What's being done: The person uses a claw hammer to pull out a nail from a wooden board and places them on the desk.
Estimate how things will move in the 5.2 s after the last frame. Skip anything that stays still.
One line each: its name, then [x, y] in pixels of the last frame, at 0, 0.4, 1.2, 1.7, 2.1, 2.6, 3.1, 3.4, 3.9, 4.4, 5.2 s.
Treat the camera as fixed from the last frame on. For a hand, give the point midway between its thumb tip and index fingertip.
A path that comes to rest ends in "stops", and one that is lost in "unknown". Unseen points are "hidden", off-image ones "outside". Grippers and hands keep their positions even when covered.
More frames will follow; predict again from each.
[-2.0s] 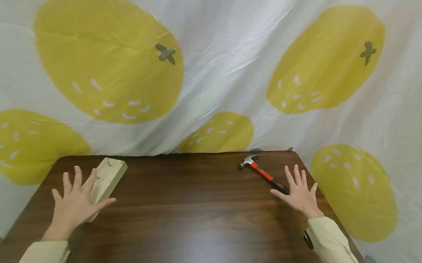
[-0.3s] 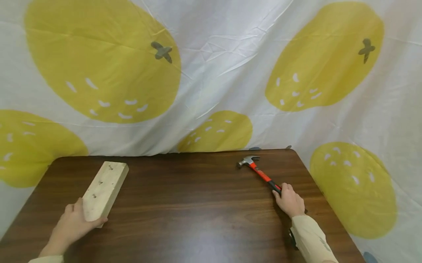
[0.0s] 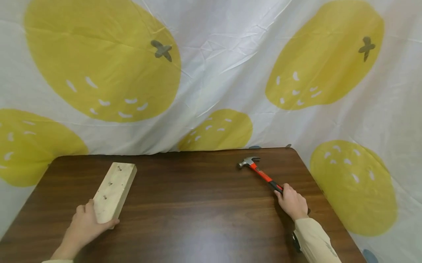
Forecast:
wooden board: [114, 193] [129, 194] [147, 193] [164, 197] [178, 199] [189, 200] stops
red and black claw hammer: [266, 177] [267, 177] [263, 176] [260, 179] [256, 178] [249, 175] [236, 177] [221, 191] [213, 214] [203, 203] [214, 209]
metal nail: [119, 169] [132, 170] [145, 169] [162, 172] [176, 174] [188, 174] stops
metal nail: [111, 183] [125, 185] [143, 184] [160, 188] [174, 190] [186, 191] stops
metal nail: [105, 197] [122, 199] [144, 197] [161, 202] [176, 203] [188, 204] stops
left hand: [112, 206] [129, 210] [149, 208] [166, 213] [179, 215] [190, 215] [196, 201] [213, 198] [207, 210] [202, 210] [219, 210]
right hand: [278, 188] [277, 187] [275, 188] [271, 189] [267, 188] [261, 184] [251, 187] [237, 197] [227, 211] [248, 188] [213, 188]

